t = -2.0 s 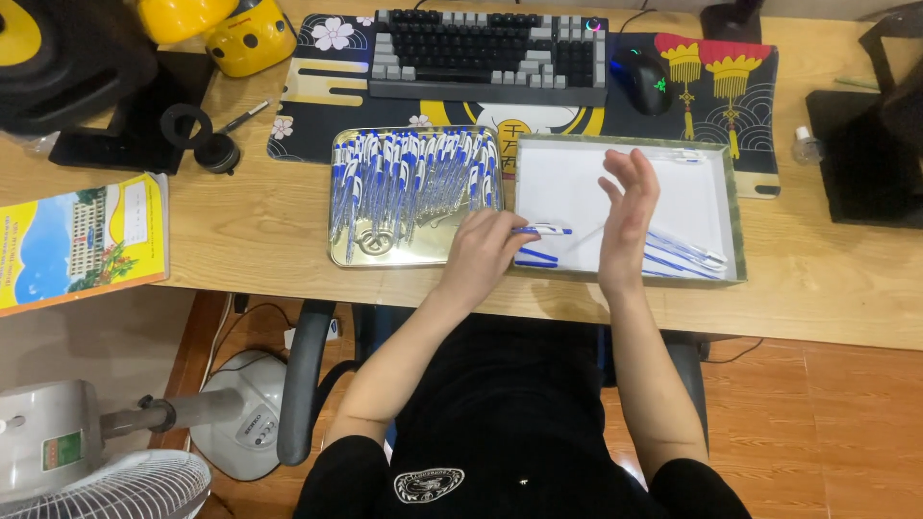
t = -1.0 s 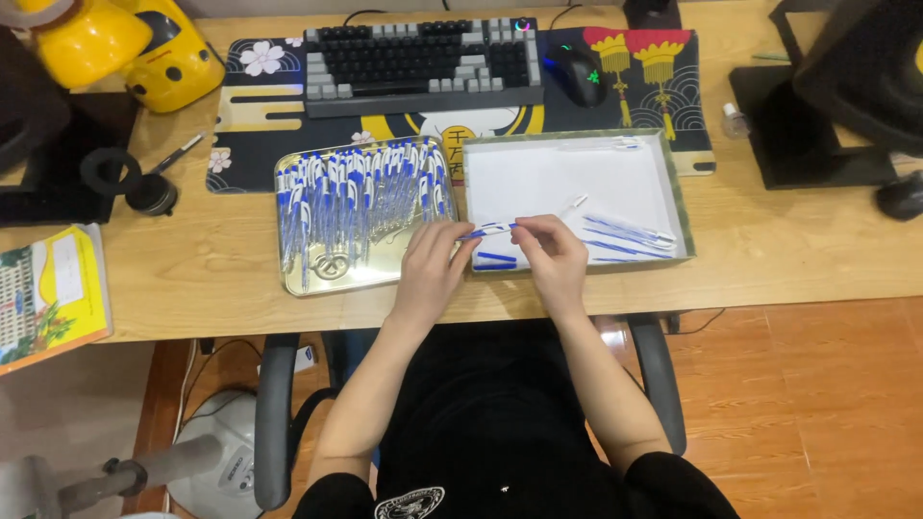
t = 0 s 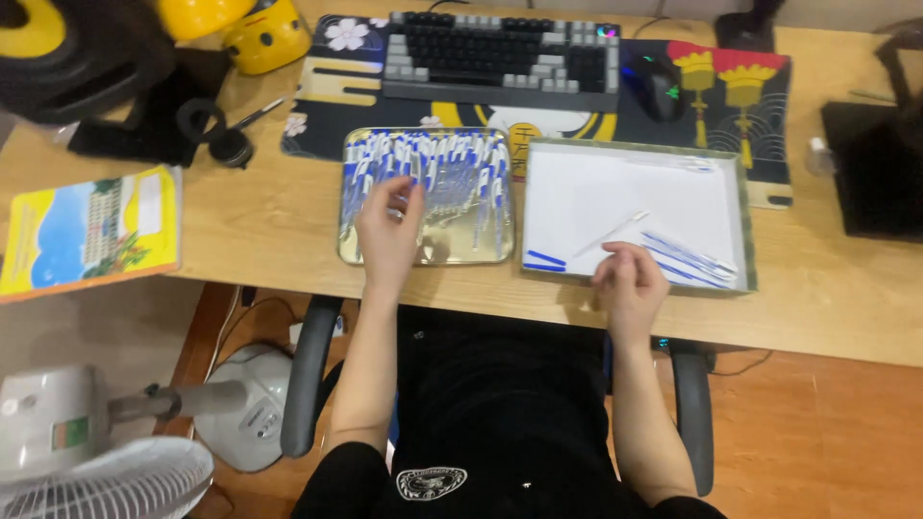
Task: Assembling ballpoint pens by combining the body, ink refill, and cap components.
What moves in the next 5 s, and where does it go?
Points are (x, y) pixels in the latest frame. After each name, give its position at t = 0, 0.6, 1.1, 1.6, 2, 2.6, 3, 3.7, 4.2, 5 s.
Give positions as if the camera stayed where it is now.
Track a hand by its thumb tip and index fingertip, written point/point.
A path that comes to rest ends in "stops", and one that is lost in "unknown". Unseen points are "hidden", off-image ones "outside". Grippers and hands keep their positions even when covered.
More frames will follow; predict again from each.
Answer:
clear pen barrel with white clip: (678, 164) (678, 164) (657, 167) (632, 169) (538, 168) (475, 135) (478, 135) (492, 148) (515, 165) (517, 171)
left hand: (420, 189)/(411, 180) (458, 137)/(448, 178) (485, 148)/(480, 97) (517, 167)/(516, 122) (512, 157)/(515, 144) (484, 137)/(470, 135) (487, 140)/(474, 135) (503, 148)/(503, 134) (529, 171)/(529, 153) (537, 175)/(537, 160)
right hand: (625, 251)/(603, 248) (714, 208)/(675, 251) (667, 172)/(662, 154) (625, 174)/(623, 156) (536, 180)/(544, 166) (534, 193)/(535, 169) (536, 194)/(534, 175) (551, 175)/(541, 164) (542, 152)/(538, 140) (639, 255)/(640, 251)

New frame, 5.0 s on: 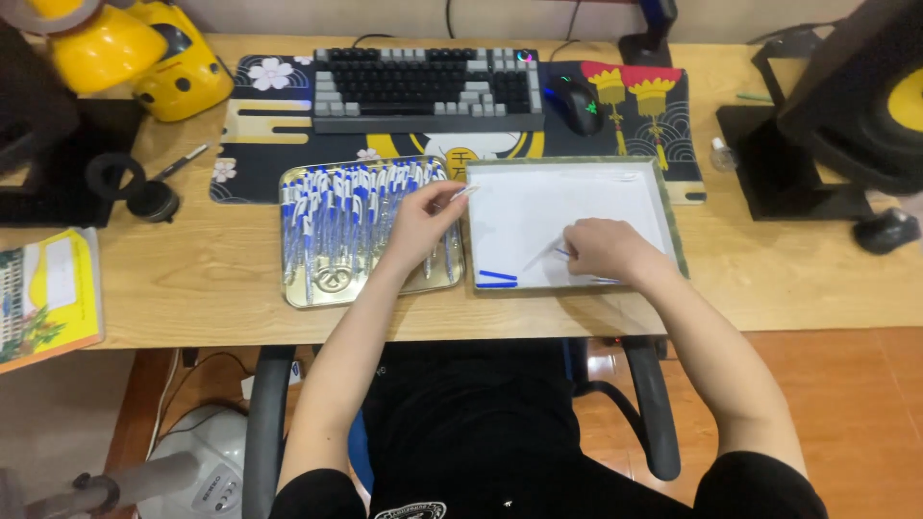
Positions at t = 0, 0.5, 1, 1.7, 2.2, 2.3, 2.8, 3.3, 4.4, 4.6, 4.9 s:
clear pen barrel with white clip: (451, 199) (442, 199) (450, 207) (455, 203) (442, 198) (444, 200) (451, 206) (451, 208) (450, 213) (470, 242) (471, 247)
thin blue ink refill: hidden (568, 187) (535, 151) (485, 178) hidden hidden hidden hidden hidden hidden hidden
short blue pen cap: hidden hidden hidden hidden (490, 282) (491, 279) (492, 204) (494, 200) hidden hidden hidden
left hand: (471, 201)/(469, 186) (458, 200)/(456, 184) (464, 207)/(461, 192) (465, 208)/(464, 190) (458, 201)/(456, 185) (459, 203)/(456, 187) (464, 211)/(463, 194) (462, 212)/(466, 199) (464, 218)/(465, 191) (478, 250)/(483, 231) (473, 254)/(479, 239)
right hand: (577, 264)/(577, 260) (564, 179)/(553, 171) (514, 166)/(513, 160) (473, 194)/(472, 178) (496, 285)/(494, 276) (499, 286)/(497, 278) (499, 212)/(491, 204) (502, 198)/(499, 197) (491, 238)/(487, 201) (501, 241)/(498, 227) (526, 248)/(516, 229)

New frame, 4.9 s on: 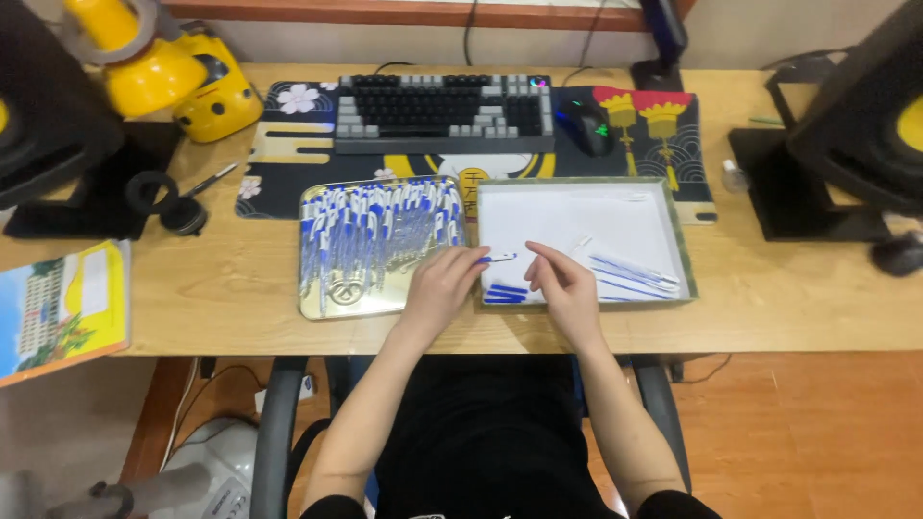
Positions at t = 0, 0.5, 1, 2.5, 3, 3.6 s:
clear pen barrel with white clip: (483, 261) (505, 284) (500, 287) (383, 229) hidden hidden
left hand: (485, 268)/(491, 253) (504, 286)/(513, 267) (502, 290)/(504, 278) (395, 229)/(386, 230) (392, 203)/(383, 203) (465, 208)/(467, 206)
right hand: (537, 263)/(527, 245) (546, 264)/(548, 224) (562, 286)/(582, 219) (607, 245)/(580, 273) (619, 218)/(602, 230) (554, 251)/(556, 254)

